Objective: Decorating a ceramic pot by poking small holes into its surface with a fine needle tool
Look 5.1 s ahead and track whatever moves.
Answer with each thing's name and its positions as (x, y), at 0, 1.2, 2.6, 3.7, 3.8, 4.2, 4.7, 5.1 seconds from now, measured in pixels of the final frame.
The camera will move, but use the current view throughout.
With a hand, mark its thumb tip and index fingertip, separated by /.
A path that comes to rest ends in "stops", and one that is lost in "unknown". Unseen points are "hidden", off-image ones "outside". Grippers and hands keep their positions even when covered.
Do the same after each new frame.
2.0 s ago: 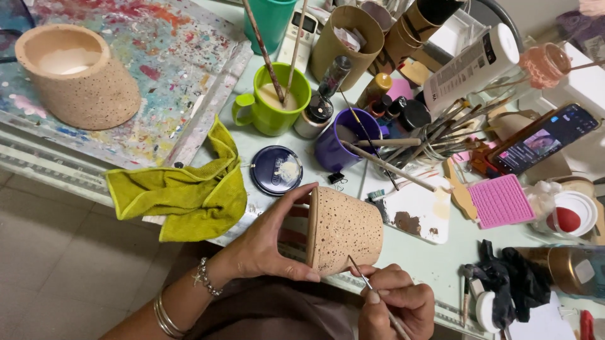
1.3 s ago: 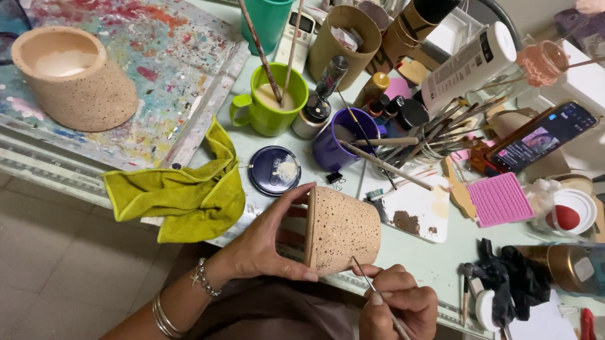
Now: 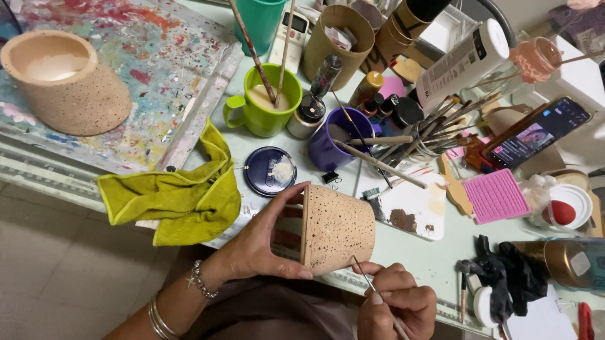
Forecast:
thin fine-tipped brush tool: (380, 297) (382, 295) (390, 295) (397, 296) (401, 296) stops
right hand: (378, 294)/(390, 308) (381, 293)/(391, 304) (387, 288)/(397, 298) (396, 291)/(407, 299) (400, 290)/(411, 297) (403, 284)/(415, 291) stops

